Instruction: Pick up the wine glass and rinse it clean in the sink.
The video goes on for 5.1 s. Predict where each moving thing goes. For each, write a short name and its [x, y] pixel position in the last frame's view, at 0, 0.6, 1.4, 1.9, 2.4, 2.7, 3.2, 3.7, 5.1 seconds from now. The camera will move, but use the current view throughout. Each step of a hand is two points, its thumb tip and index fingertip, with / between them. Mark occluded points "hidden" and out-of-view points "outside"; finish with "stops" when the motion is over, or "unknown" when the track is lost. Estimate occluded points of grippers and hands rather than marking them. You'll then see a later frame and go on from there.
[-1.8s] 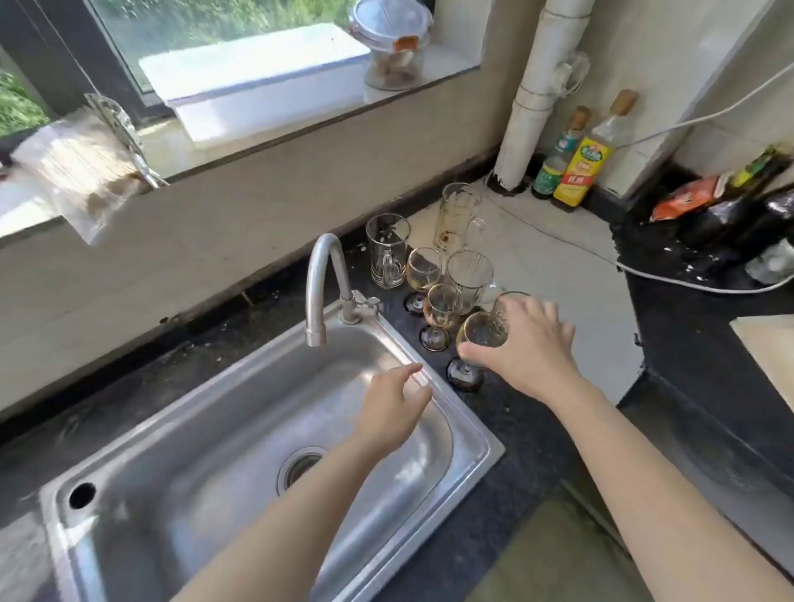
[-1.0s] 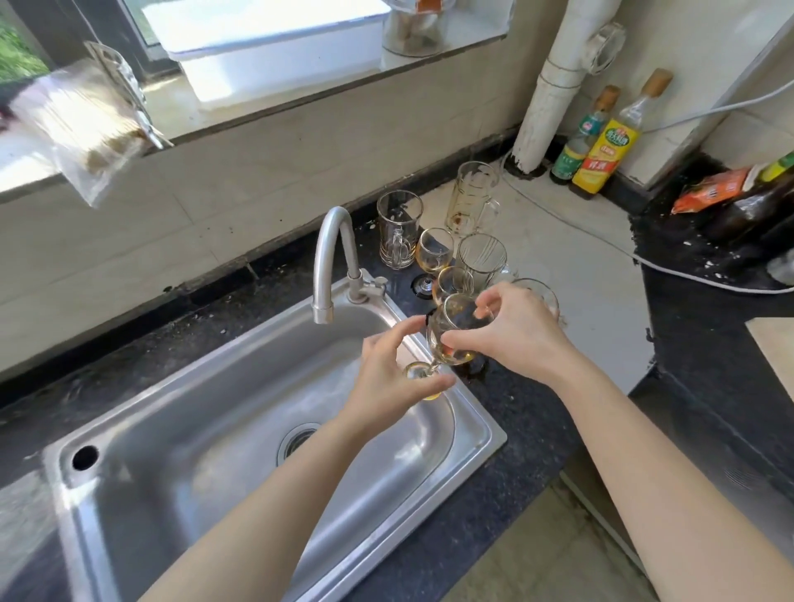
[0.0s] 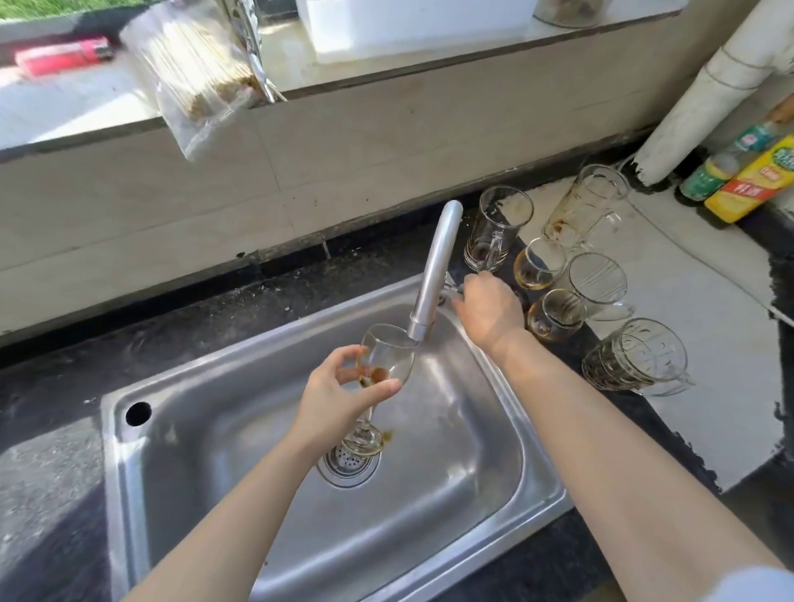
clear stemmed wine glass: [378, 372] [365, 380] [359, 393] [367, 396] [398, 391] [398, 386] [401, 383] [399, 380] [411, 390]
left hand: [399, 384]/[374, 353] [383, 386]/[354, 361] [378, 409]/[349, 374] [385, 419]/[355, 379] [417, 419]/[384, 372] [416, 415]/[385, 365] [413, 418]/[387, 367] [392, 432]/[378, 363] [364, 407]/[376, 369]
right hand: [460, 290]/[467, 288] [464, 288]/[469, 294] [466, 296]/[469, 300] [456, 298]/[464, 298] [447, 362]/[426, 333] [416, 385]/[417, 339] [392, 404]/[393, 356] [385, 392]/[388, 359] [394, 387]/[407, 377]

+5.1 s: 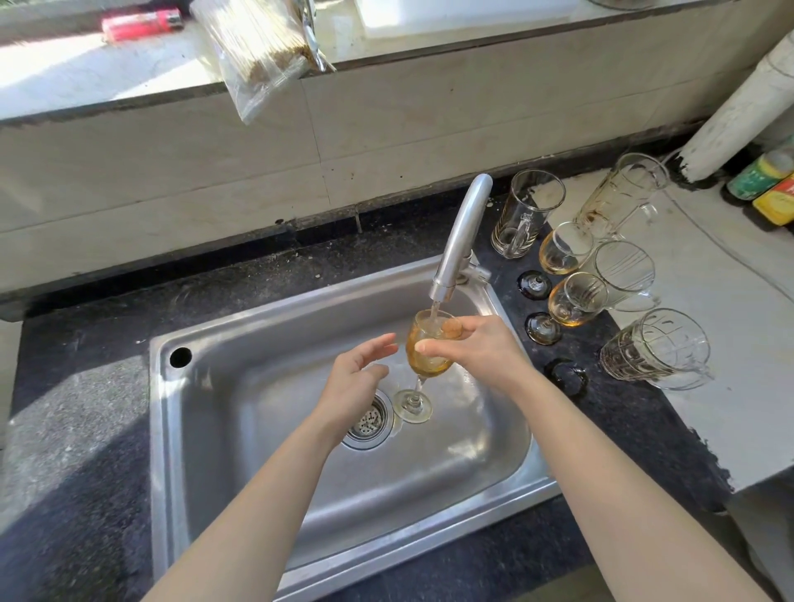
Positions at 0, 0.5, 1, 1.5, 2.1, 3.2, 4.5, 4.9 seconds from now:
clear stemmed wine glass: [428, 355] [426, 375] [421, 392] [428, 359] [428, 343] [412, 335] stops
left hand: [383, 369]/[396, 335] [386, 374]/[397, 371] [383, 378]/[385, 397] [397, 373]/[403, 378] [409, 358]/[410, 369] [407, 355]/[416, 363] [412, 357]/[421, 380] [413, 292]/[421, 296]
right hand: [412, 349]/[425, 344] [430, 336]/[447, 363] [437, 353]/[434, 406] [444, 314]/[450, 345] [430, 317]/[440, 336] [409, 296]/[413, 300] [443, 267]/[446, 308] [441, 262]/[442, 307]

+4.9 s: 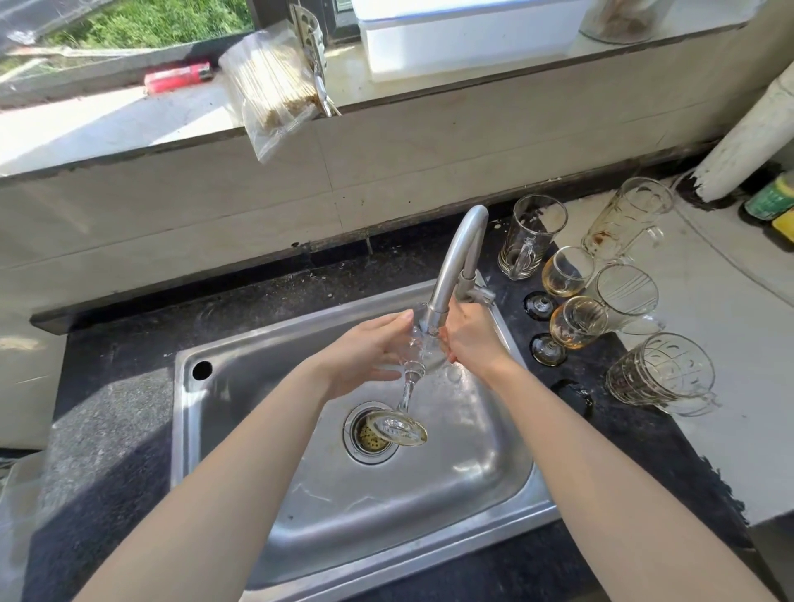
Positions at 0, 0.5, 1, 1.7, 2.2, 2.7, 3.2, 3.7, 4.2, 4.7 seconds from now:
clear stemmed wine glass: [418, 356] [413, 359] [405, 352] [407, 344] [405, 361] [411, 355] [424, 357] [403, 327] [386, 315] [370, 309]
left hand: [413, 314]/[423, 317] [415, 320]/[431, 335] [408, 320]/[422, 353] [400, 361]/[411, 375] [391, 381]/[402, 397] [397, 373]/[402, 398] [394, 319]/[412, 309] [386, 313]/[389, 326] [357, 295]/[365, 307] [335, 292]/[343, 303]
right hand: [442, 286]/[442, 329] [440, 294]/[437, 331] [395, 307]/[420, 309] [411, 299]/[428, 297] [419, 319]/[410, 313] [400, 316]/[412, 327] [425, 324]/[408, 327] [431, 303]/[419, 333] [408, 335]/[422, 353] [422, 326]/[420, 332]

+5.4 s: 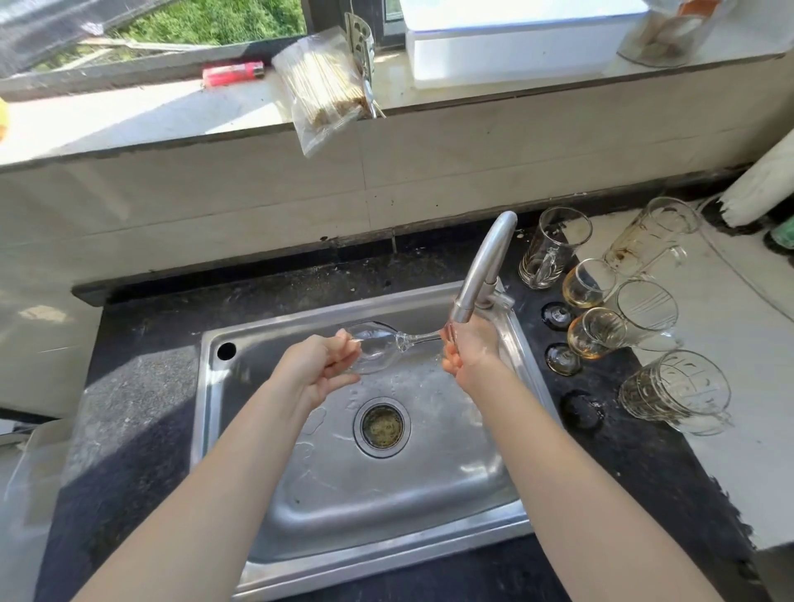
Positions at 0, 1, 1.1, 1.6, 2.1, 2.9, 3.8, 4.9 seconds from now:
clear stemmed wine glass: [385, 345] [401, 317] [408, 310] [431, 325] [461, 345] [385, 309] [392, 319] [456, 358]
left hand: [349, 338]/[352, 339] [372, 292]/[381, 302] [381, 280]/[392, 289] [451, 314]/[409, 302] [469, 322]/[440, 310] [369, 265]/[365, 283] [372, 284]/[368, 305] [440, 342]/[458, 320]
right hand: [453, 316]/[446, 327] [428, 342]/[429, 362] [424, 356]/[426, 369] [453, 364]/[467, 392] [477, 379]/[482, 405] [436, 307]/[427, 325] [466, 309]/[438, 350] [476, 396]/[477, 407]

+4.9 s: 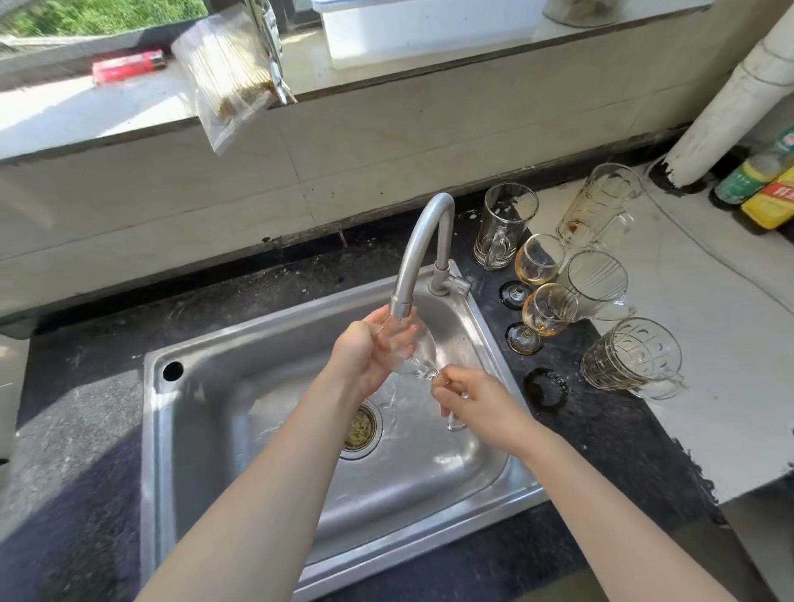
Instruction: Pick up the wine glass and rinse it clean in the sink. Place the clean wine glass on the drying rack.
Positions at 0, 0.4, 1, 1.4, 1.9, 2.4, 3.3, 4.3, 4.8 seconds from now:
clear stemmed wine glass: [409, 353] [381, 351] [387, 357] [381, 346] [384, 332] [364, 344] [354, 383] outside hidden
left hand: [393, 338]/[409, 312] [388, 338]/[377, 318] [420, 373]/[401, 318] [417, 371]/[391, 320] [421, 361]/[398, 310] [398, 345]/[367, 313] [347, 359]/[347, 345] [516, 479]/[551, 457] outside
right hand: [433, 389]/[435, 401] [411, 403]/[404, 383] [440, 353]/[434, 351] [436, 311]/[424, 311] [455, 283]/[459, 288] [461, 288]/[456, 273] [408, 355]/[404, 348] outside outside

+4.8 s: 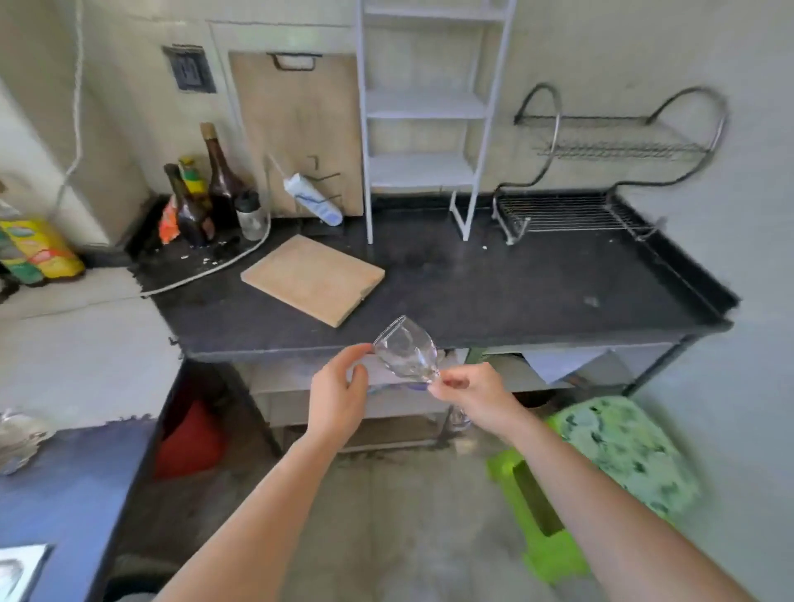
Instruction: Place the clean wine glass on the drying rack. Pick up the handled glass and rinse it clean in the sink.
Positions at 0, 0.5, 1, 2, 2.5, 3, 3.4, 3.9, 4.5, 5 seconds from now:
clear stemmed wine glass: [412, 355] [622, 223] [596, 185] [548, 178] [544, 179] [540, 181] [545, 171] hidden hidden hidden
patterned glass mug with handle: [15, 441] [15, 441] [15, 441] [15, 441] [15, 441] [15, 441] [15, 441] [15, 441] [15, 441] [1, 430]
left hand: [357, 365]/[374, 344] [584, 219]/[584, 229] [560, 199]/[564, 201] [534, 219]/[539, 217] [533, 219]/[536, 218] [532, 218]/[533, 217] [491, 228]/[491, 225] [335, 348]/[331, 336] outside outside
right hand: [432, 389]/[433, 400] [613, 261]/[610, 270] [619, 206]/[610, 212] [545, 172]/[543, 179] unknown

